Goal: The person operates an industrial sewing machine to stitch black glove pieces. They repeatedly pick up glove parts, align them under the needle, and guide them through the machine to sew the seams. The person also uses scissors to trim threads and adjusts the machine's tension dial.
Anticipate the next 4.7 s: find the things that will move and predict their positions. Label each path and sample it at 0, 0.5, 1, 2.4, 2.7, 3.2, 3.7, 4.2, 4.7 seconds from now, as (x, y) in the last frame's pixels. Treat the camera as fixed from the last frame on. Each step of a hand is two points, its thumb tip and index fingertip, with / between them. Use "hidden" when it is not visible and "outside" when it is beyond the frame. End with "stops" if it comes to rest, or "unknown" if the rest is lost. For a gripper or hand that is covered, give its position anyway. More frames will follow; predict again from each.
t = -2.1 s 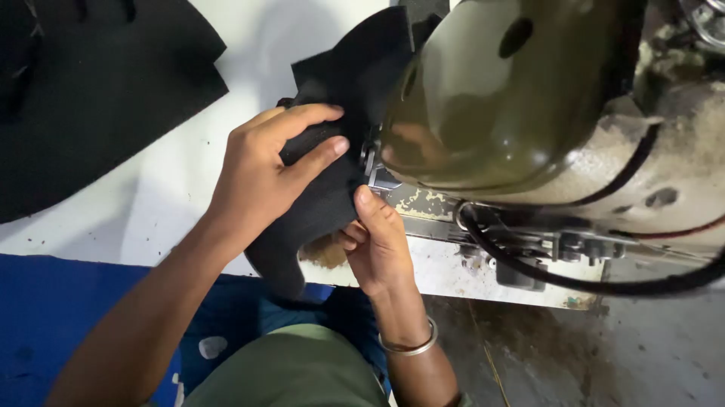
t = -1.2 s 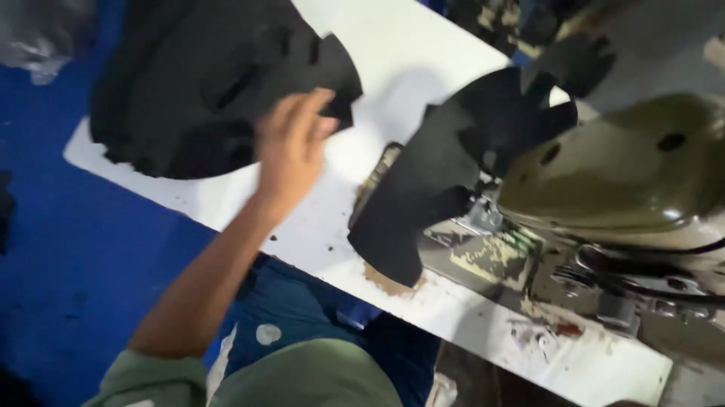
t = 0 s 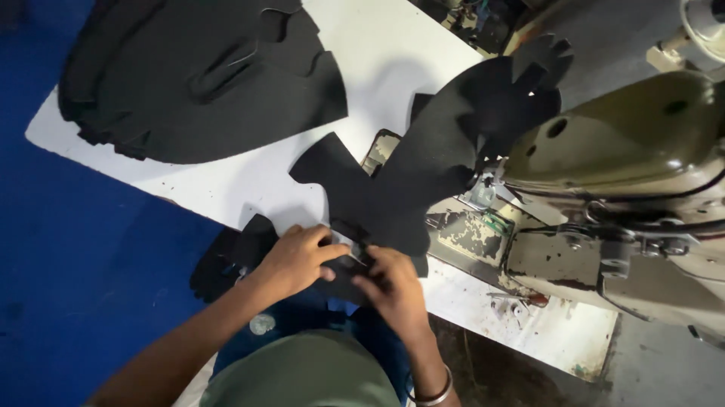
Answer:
black fabric piece: (351, 220) (335, 239) (321, 249) (316, 277) (338, 323) (363, 234) (371, 207) (369, 194) (375, 166)
left hand: (333, 272)/(344, 244) (326, 278)/(333, 267) (331, 280)/(320, 270) (333, 336)/(326, 326) (369, 324)/(365, 309) (447, 205)/(450, 164) (451, 170)/(458, 123) (447, 140)/(443, 100) (409, 214)/(413, 203)
right hand: (365, 272)/(381, 246) (359, 282)/(358, 275) (350, 277)/(354, 275) (357, 330)/(355, 319) (389, 327)/(387, 310) (436, 238)/(428, 215) (441, 205)/(438, 194) (446, 189)/(455, 209) (406, 272)/(426, 244)

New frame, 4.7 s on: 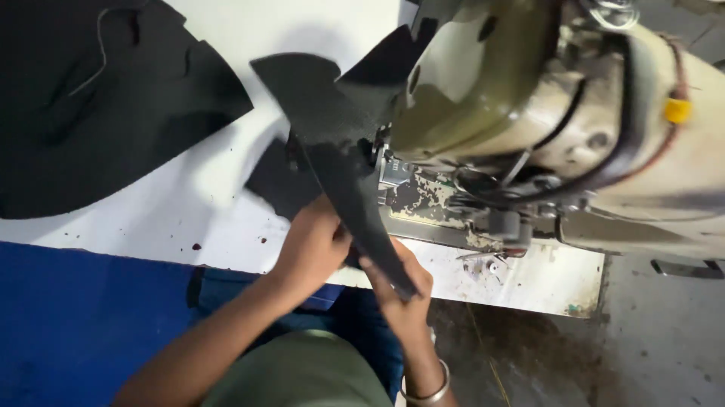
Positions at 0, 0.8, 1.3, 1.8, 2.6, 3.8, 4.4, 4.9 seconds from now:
black fabric piece: (340, 164) (350, 190) (345, 189) (342, 184) (355, 200) (380, 199) (352, 191) (343, 191)
left hand: (349, 215)/(349, 202) (350, 214)/(340, 222) (354, 220)/(363, 214) (362, 205)/(350, 176) (381, 139)/(349, 136) (367, 204)/(347, 223) (262, 113)/(333, 130) (344, 117)/(346, 98)
right hand: (365, 277)/(383, 241) (392, 260)/(400, 235) (403, 296)/(378, 265) (386, 254)/(363, 230) (397, 228)/(376, 202) (411, 232)/(396, 227) (373, 204)/(360, 189) (379, 183)/(350, 179)

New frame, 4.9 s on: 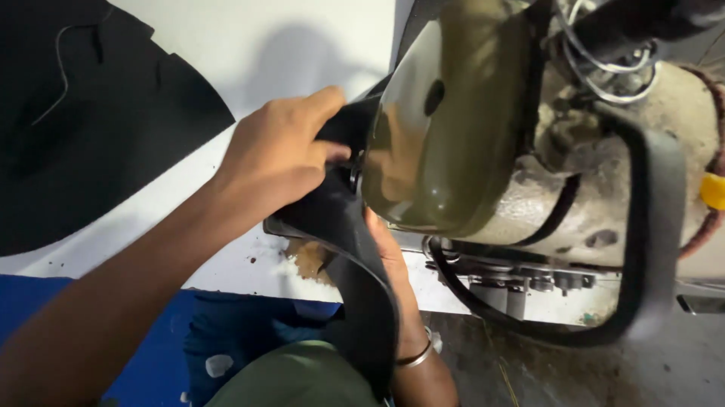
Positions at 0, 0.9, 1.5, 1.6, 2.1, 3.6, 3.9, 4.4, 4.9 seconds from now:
black fabric piece: (340, 209) (349, 200) (352, 202) (353, 191) (350, 163) (324, 203) stops
black fabric piece: (85, 119) (85, 119) (85, 119) (85, 119) (85, 119) (27, 145) (227, 296) (251, 334) (246, 356)
left hand: (332, 146)/(334, 123) (357, 227)/(332, 165) (356, 222)/(354, 186) (359, 212)/(355, 179) (358, 178)/(353, 145) (28, 164)/outside (254, 323)/(240, 286) (276, 340)/(274, 311) (263, 361)/(265, 350)
right hand: (375, 212)/(343, 205) (370, 227)/(350, 206) (374, 243)/(364, 226) (375, 244)/(365, 227) (430, 253)/(452, 246) (444, 242)/(452, 233) (334, 312)/(356, 265) (319, 334)/(326, 309) (294, 360)/(288, 355)

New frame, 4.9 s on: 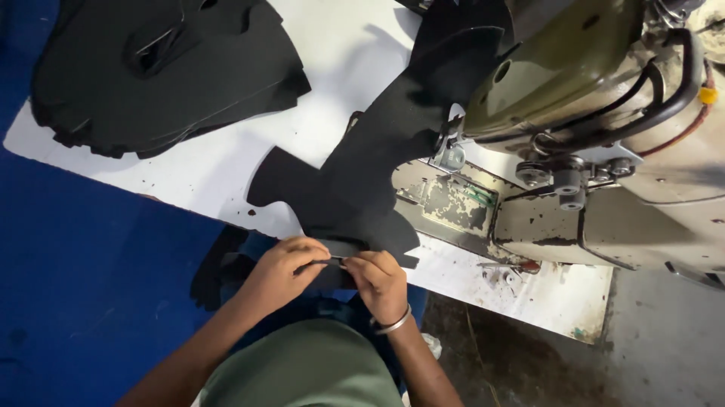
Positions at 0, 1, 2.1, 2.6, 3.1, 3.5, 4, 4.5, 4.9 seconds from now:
black fabric piece: (334, 232) (323, 259) (414, 188) (420, 108) (425, 118) (415, 125) (405, 120) (419, 125) (415, 117)
left hand: (322, 265)/(325, 255) (326, 305)/(320, 289) (418, 189)/(408, 161) (426, 135)/(420, 92) (431, 112)/(418, 76) (383, 212)/(387, 195) (398, 188)/(394, 190) (377, 149)/(404, 161) (404, 178)/(402, 168)
right hand: (349, 268)/(348, 259) (350, 278)/(358, 266) (420, 222)/(418, 195) (430, 165)/(414, 153) (435, 164)/(449, 186) (391, 249)/(425, 193) (414, 229)/(425, 212) (439, 251)/(432, 206) (444, 222)/(425, 191)

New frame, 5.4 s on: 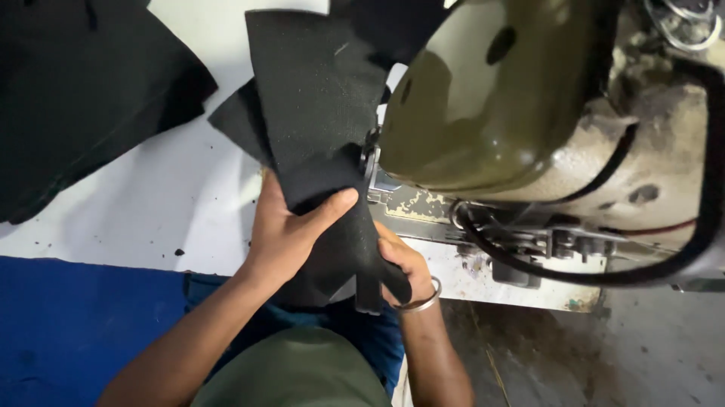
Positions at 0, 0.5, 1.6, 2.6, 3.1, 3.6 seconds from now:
black fabric piece: (323, 164) (343, 195) (380, 201) (344, 196) (370, 181) (350, 176)
left hand: (350, 196)/(329, 162) (370, 134)/(337, 127) (363, 207)/(356, 225) (333, 134)/(316, 120) (371, 91)/(404, 80) (413, 72)/(426, 57)
right hand: (388, 243)/(352, 219) (394, 231)/(364, 202) (423, 233)/(410, 215) (339, 205)/(320, 188) (376, 189)/(362, 190) (377, 179)/(357, 181)

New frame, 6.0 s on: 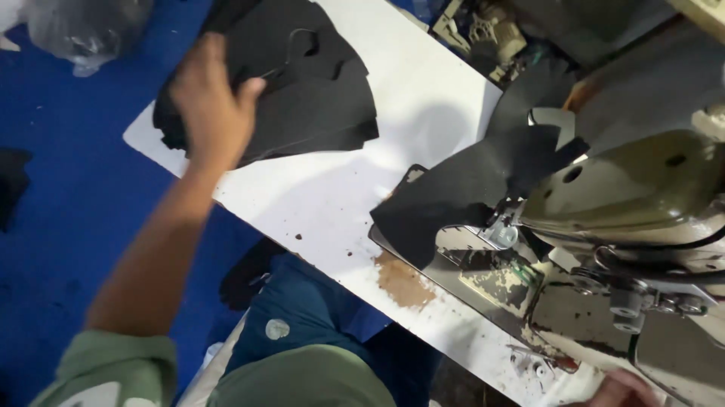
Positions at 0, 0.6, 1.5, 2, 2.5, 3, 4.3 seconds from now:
black fabric piece: (278, 79) (291, 121) (351, 260) (330, 271) (330, 269) (315, 270) (351, 317)
left hand: (266, 88)/(225, 45) (284, 188)/(271, 160) (332, 292)/(342, 269) (322, 304)/(330, 296) (315, 309)/(322, 301) (315, 295)/(302, 291) (338, 333)/(339, 322)

